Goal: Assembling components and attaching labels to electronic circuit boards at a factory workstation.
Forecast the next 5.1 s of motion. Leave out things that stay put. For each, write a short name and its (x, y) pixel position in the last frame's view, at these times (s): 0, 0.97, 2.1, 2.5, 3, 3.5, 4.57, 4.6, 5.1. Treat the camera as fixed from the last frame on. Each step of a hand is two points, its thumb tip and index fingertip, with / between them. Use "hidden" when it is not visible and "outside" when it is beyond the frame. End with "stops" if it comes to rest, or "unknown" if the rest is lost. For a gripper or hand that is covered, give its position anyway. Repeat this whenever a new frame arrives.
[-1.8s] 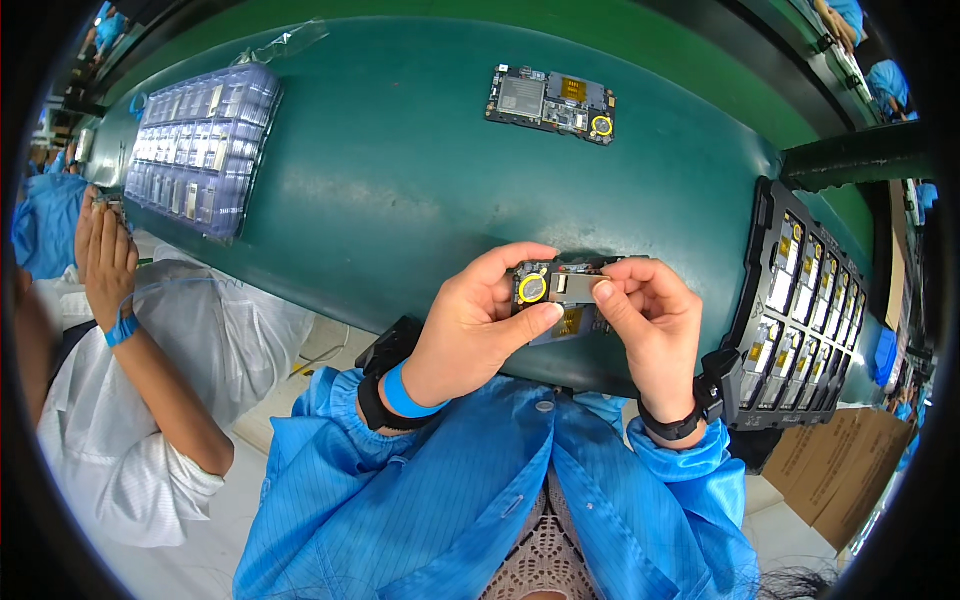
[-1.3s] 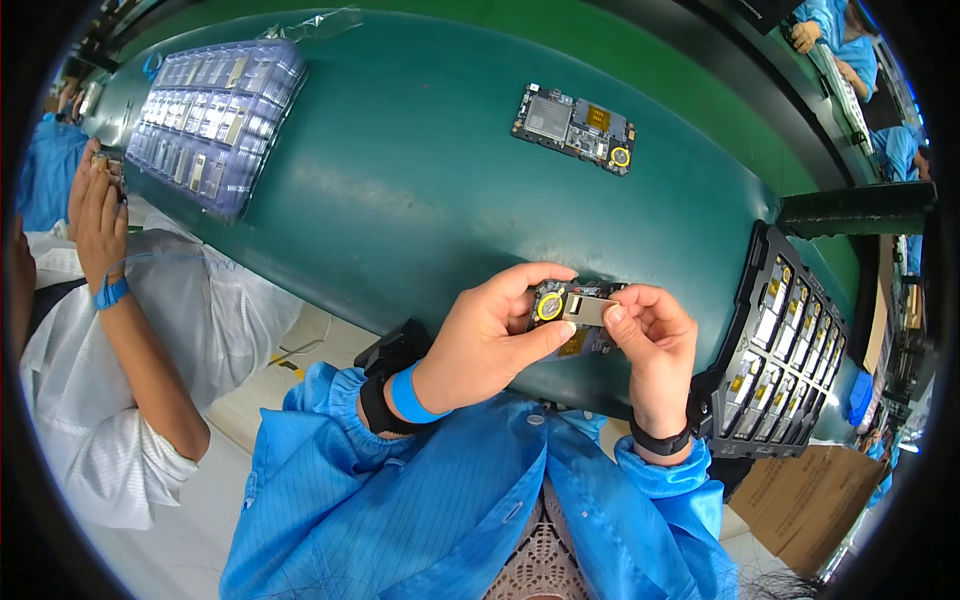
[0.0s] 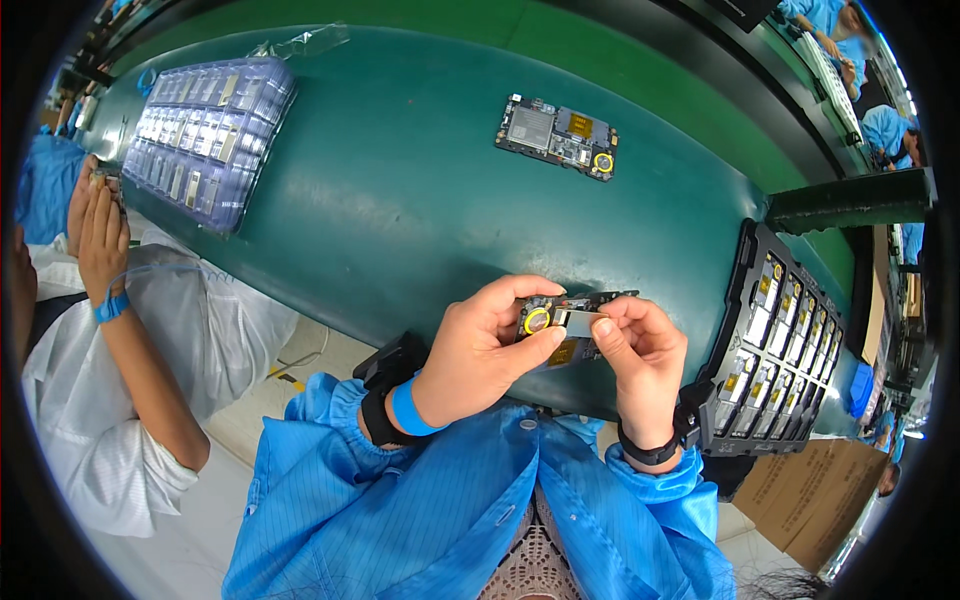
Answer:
small metal shield cover: (581, 322) (586, 324) (595, 322) (592, 324) (583, 324) (595, 326) (600, 329) (600, 329) (594, 334)
left hand: (556, 336)/(556, 293) (561, 335)/(560, 297) (570, 338)/(572, 293) (566, 335)/(569, 297) (558, 333)/(559, 296) (570, 351)/(573, 294) (573, 342)/(576, 304) (572, 341)/(575, 305) (565, 343)/(569, 313)
right hand: (598, 322)/(602, 310) (603, 324)/(608, 312) (611, 323)/(614, 309) (608, 326)/(612, 311) (601, 327)/(610, 310) (618, 328)/(619, 316) (619, 330)/(623, 317) (618, 331)/(622, 318) (610, 333)/(623, 319)

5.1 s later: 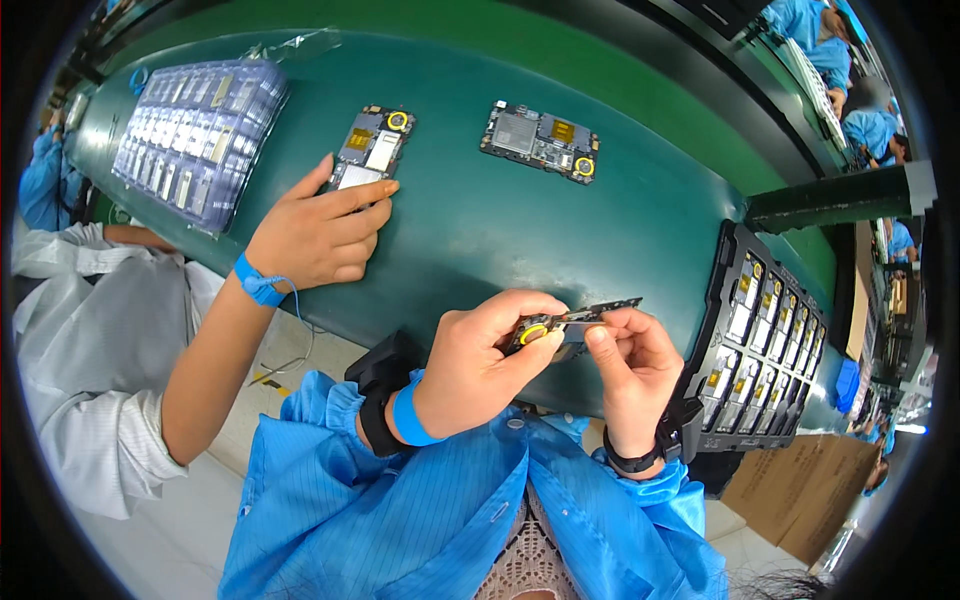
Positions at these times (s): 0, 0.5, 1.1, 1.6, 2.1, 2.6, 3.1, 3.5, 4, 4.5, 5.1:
black circuit board with yellow ring: (571, 327) (568, 335) (569, 340) (559, 336) (561, 334) (567, 328) (563, 336) (563, 334) (566, 337) (563, 333) (524, 327)
small metal shield cover: (574, 331) (556, 329) (554, 339) (552, 321) (554, 327) (557, 325) (557, 327) (558, 322) (561, 324) (566, 319) (517, 314)
left hand: (547, 341)/(549, 311) (525, 338)/(525, 297) (531, 347)/(529, 308) (531, 323)/(528, 274) (533, 333)/(526, 274) (535, 333)/(530, 269) (536, 336)/(528, 273) (537, 325)/(529, 267) (537, 324)/(530, 265) (536, 327)/(535, 270) (481, 326)/(481, 265)
right hand: (589, 330)/(602, 316) (588, 338)/(638, 276) (579, 347)/(609, 291) (586, 321)/(593, 293) (581, 322)/(588, 294) (575, 331)/(592, 296) (576, 326)/(590, 307) (588, 314)/(592, 300) (601, 312)/(595, 303) (605, 308)/(598, 301) (615, 274)/(585, 279)

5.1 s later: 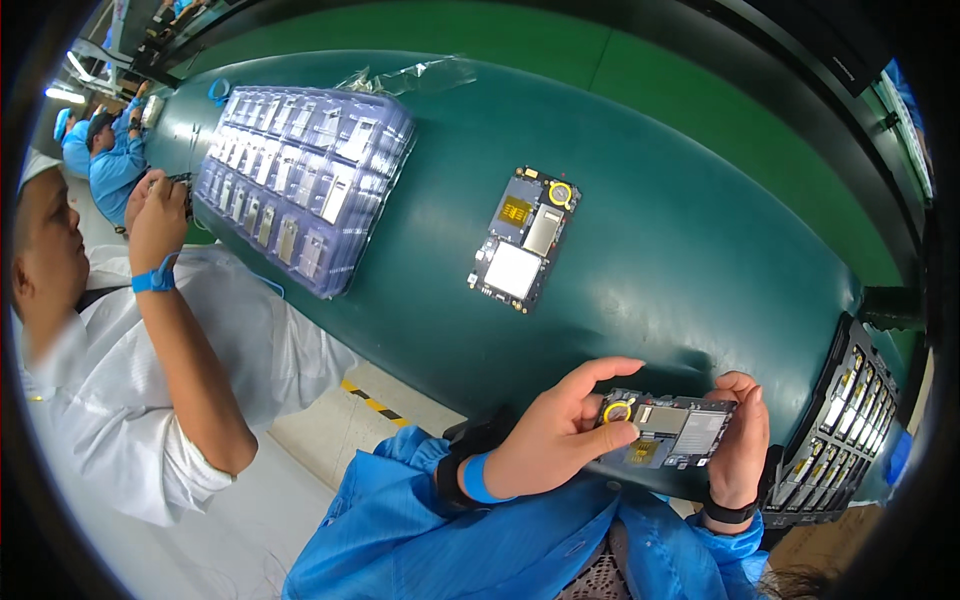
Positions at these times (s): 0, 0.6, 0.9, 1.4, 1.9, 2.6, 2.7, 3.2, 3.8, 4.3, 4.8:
black circuit board with yellow ring: (663, 430) (648, 427) (636, 409) (572, 416) (493, 375) (544, 393) (550, 394) (560, 394) (567, 393) stops
small metal shield cover: (658, 417) (643, 415) (628, 395) (553, 399) (470, 363) (530, 379) (538, 380) (549, 383) (556, 381) (562, 377) (565, 378)
black circuit board with yellow ring: (523, 240) (523, 240) (523, 240) (523, 240) (528, 231) (594, 278) (592, 279) (610, 294) stops
left hand: (628, 433)/(633, 364) (610, 426)/(608, 350) (597, 407)/(592, 331) (511, 424)/(499, 341) (434, 386)/(409, 310) (498, 392)/(478, 310) (504, 393)/(484, 312) (517, 389)/(500, 313) (524, 390)/(508, 315) (530, 388)/(516, 312) (534, 389)/(519, 313)
right hand: (753, 383)/(722, 379) (751, 367)/(713, 376) (741, 360)/(703, 370) (679, 343)/(674, 326) (495, 305)/(493, 267) (632, 362)/(629, 333) (626, 349)/(637, 298) (635, 343)/(654, 261) (643, 351)/(658, 268) unknown

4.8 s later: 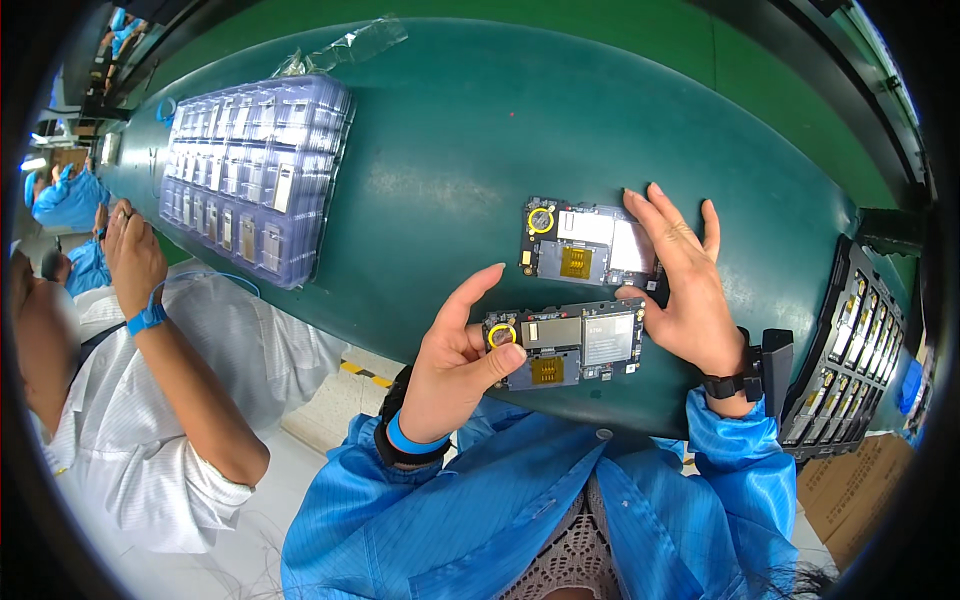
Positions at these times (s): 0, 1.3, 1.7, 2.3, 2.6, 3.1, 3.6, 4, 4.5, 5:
black circuit board with yellow ring: (564, 345) (659, 409) (662, 406) (675, 395) (676, 393) (675, 388) (675, 395) (674, 390) (676, 387) (661, 394)
small metal shield cover: (552, 331) (665, 394) (669, 392) (671, 384) stops
left hand: (520, 348)/(493, 269) (646, 412)/(635, 311) (651, 409)/(636, 309) (641, 399)/(636, 318) (649, 398)/(657, 357) (648, 377)/(649, 361) (653, 366)/(655, 357) (652, 364)/(659, 354) (648, 368)/(660, 351) (660, 374)/(670, 365)

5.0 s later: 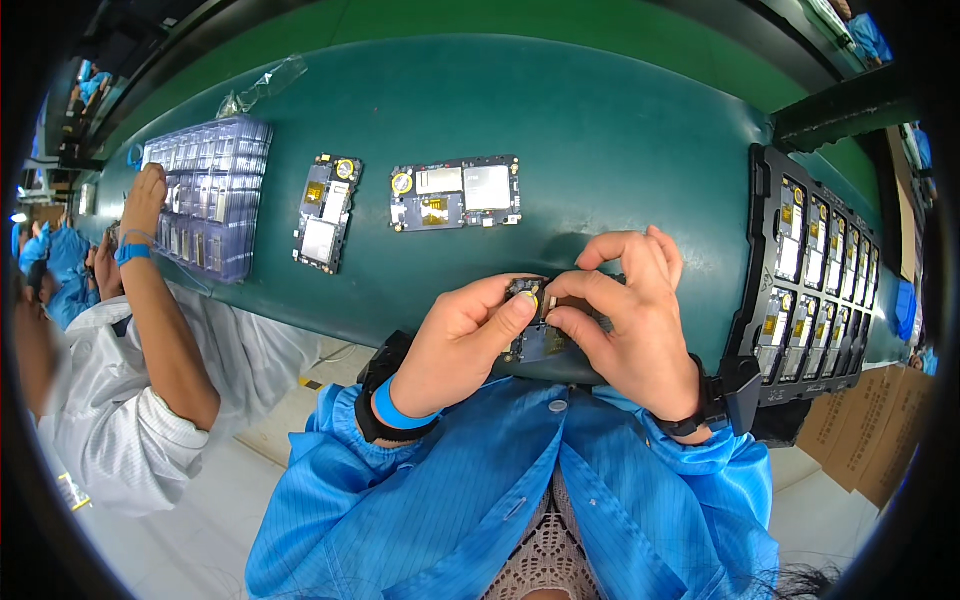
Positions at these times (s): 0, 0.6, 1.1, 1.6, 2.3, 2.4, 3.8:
black circuit board with yellow ring: (543, 321) (568, 304) (569, 301) (540, 318) (474, 309) (473, 308) (480, 311)
small metal shield cover: (555, 304) (563, 295) (560, 301) (531, 310) (461, 300) (459, 300) (466, 303)
left hand: (529, 297)/(551, 293) (527, 293)/(547, 282) (523, 309)/(538, 288) (486, 307)/(507, 293) (410, 296)/(436, 294) (409, 295)/(436, 295) (420, 301)/(440, 299)
right hand: (567, 314)/(563, 296) (577, 307)/(584, 268) (586, 305)/(591, 266) (571, 299)/(580, 257) (587, 201)/(573, 205) (587, 201)/(572, 205) (555, 236)/(558, 208)

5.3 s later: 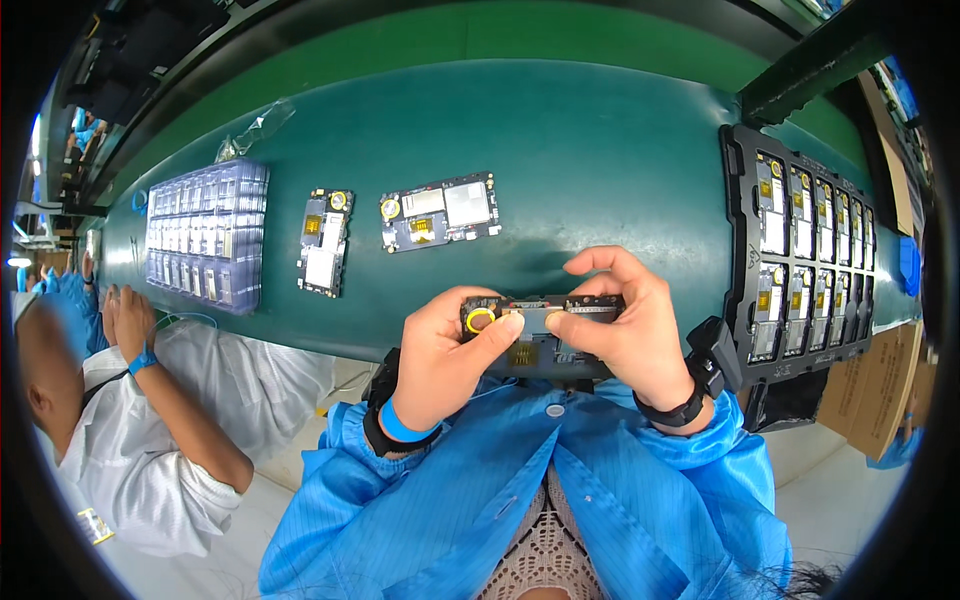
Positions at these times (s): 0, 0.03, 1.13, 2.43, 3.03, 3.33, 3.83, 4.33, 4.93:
black circuit board with yellow ring: (543, 334) (541, 331) (533, 316) (525, 287) (357, 236) (338, 235) (351, 236) (352, 236) (339, 239)
small metal shield cover: (533, 321) (532, 318) (521, 302) (515, 269) (341, 230) (323, 230) (338, 227) (340, 226) (329, 231)
right hand: (557, 322)/(570, 272) (557, 320)/(569, 270) (541, 306)/(572, 241) (576, 267)/(572, 242) (584, 247)/(580, 225) (582, 245)/(580, 231) (582, 250)/(579, 242) stops

